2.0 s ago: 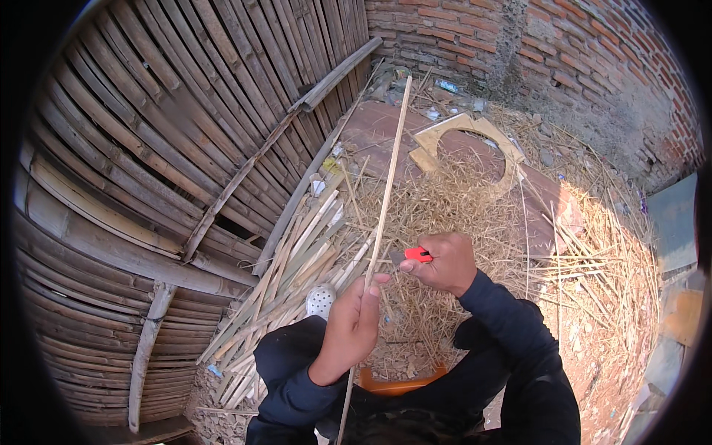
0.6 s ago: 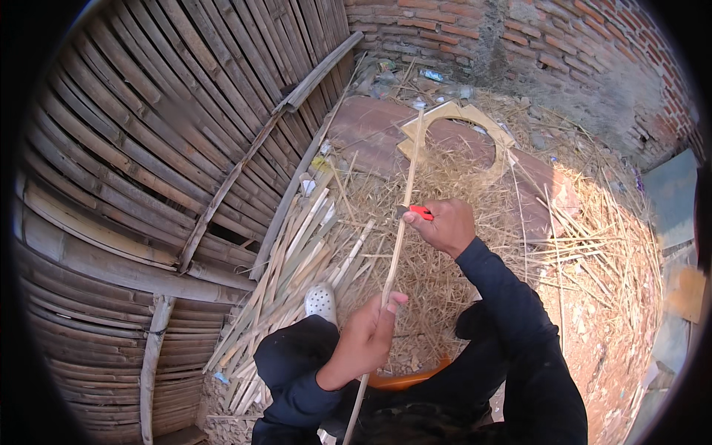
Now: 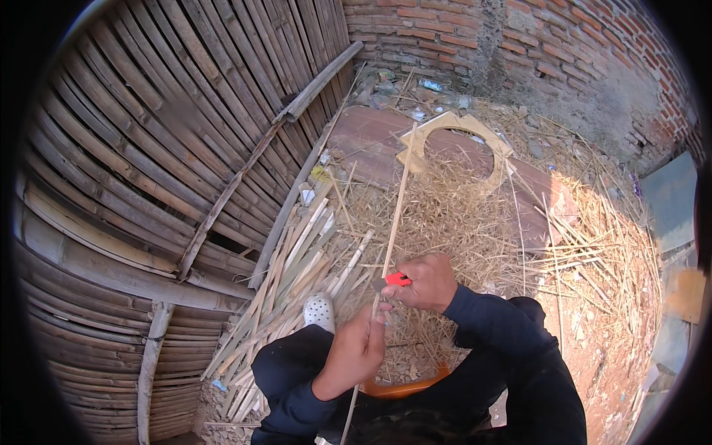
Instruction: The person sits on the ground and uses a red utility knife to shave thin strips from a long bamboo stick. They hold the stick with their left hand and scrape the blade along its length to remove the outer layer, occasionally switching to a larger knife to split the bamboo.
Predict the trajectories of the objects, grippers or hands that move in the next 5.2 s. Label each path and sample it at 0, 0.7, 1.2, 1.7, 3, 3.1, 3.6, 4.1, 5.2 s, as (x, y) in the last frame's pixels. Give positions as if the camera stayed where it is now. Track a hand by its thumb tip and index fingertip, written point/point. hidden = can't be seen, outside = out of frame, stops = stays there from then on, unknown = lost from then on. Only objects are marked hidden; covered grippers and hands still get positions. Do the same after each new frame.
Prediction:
long bamboo strip: (386, 267) (392, 280) (394, 284) (419, 302) (386, 276) (385, 277) (395, 278) (373, 270) (392, 282)
red utility knife: (397, 280) (416, 227) (416, 234) (481, 178) (407, 254) (404, 263) (418, 233) (440, 221) (412, 244)
left hand: (383, 317)/(389, 306) (386, 321)/(393, 311) (390, 339)/(396, 330) (398, 363)/(409, 354) (384, 322)/(390, 305) (385, 324)/(391, 307) (393, 335)/(398, 316) (372, 330)/(378, 311) (388, 336)/(391, 313)
right hand: (385, 280)/(411, 270) (393, 244)/(416, 241) (408, 229)/(431, 231) (477, 169)/(487, 187) (388, 275)/(411, 263) (387, 279)/(412, 267) (405, 233)/(429, 235) (423, 223)/(445, 234) (391, 262)/(415, 254)

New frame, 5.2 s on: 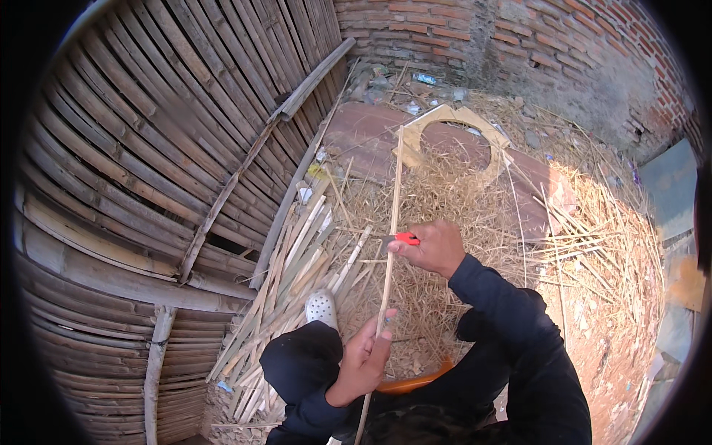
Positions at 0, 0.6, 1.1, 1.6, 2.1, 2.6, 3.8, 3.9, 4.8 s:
long bamboo strip: (388, 278) (365, 265) (371, 273) (382, 285) (365, 278) (370, 290) (398, 298) (373, 287) (374, 278)
red utility knife: (407, 239) (386, 289) (389, 284) (398, 253) (384, 302) (388, 273) (439, 181) (449, 182) (388, 290)
left hand: (386, 333)/(389, 309) (370, 322)/(375, 309) (374, 329)/(377, 306) (379, 333)/(385, 313) (370, 326)/(378, 314) (375, 333)/(385, 316) (383, 336)/(395, 324) (378, 333)/(389, 321) (381, 325)/(386, 308)
right hand: (387, 258)/(411, 248) (374, 308)/(400, 281) (375, 296)/(405, 280) (377, 281)/(405, 266) (371, 322)/(403, 297) (377, 279)/(405, 265) (408, 200)/(439, 211) (428, 180)/(450, 197) (371, 301)/(403, 284)

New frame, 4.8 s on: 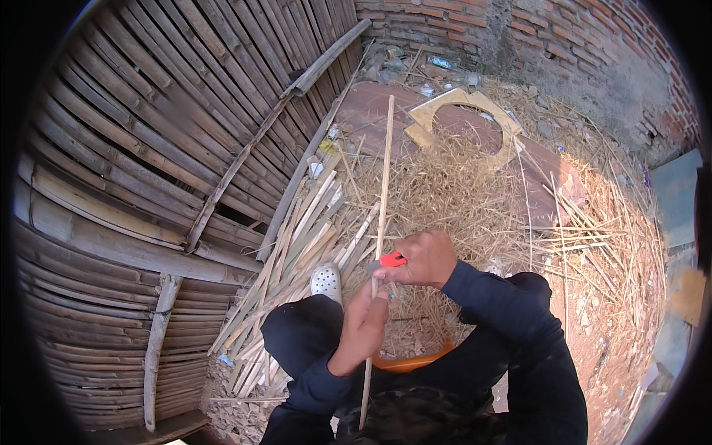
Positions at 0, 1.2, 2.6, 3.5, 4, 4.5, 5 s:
long bamboo strip: (379, 247) (403, 267) (392, 238) (368, 241) (378, 242) (388, 230) (390, 239)
red utility knife: (393, 260) (434, 195) (416, 219) (478, 165) (400, 211) (400, 237) (401, 253)
left hand: (384, 295)/(390, 279) (385, 334)/(393, 316) (389, 271)/(392, 257) (353, 298)/(369, 289) (368, 290)/(376, 275) (378, 293)/(385, 279) (377, 301)/(382, 284)
right hand: (376, 270)/(408, 256) (420, 197)/(442, 200) (400, 229)/(427, 221) (466, 162)/(483, 184) (378, 234)/(408, 225) (386, 241)/(417, 234) (386, 260)/(415, 245)

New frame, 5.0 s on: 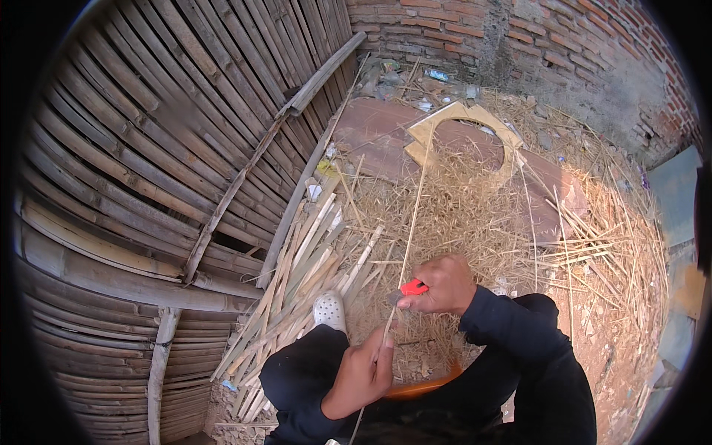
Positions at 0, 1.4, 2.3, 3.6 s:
long bamboo strip: (402, 276) (390, 283) (391, 275) (393, 296)
red utility knife: (413, 288) (478, 211) (407, 280) (410, 274)
right hand: (397, 297)/(426, 278) (464, 209)/(482, 226) (392, 293)/(425, 274) (394, 275)/(414, 264)

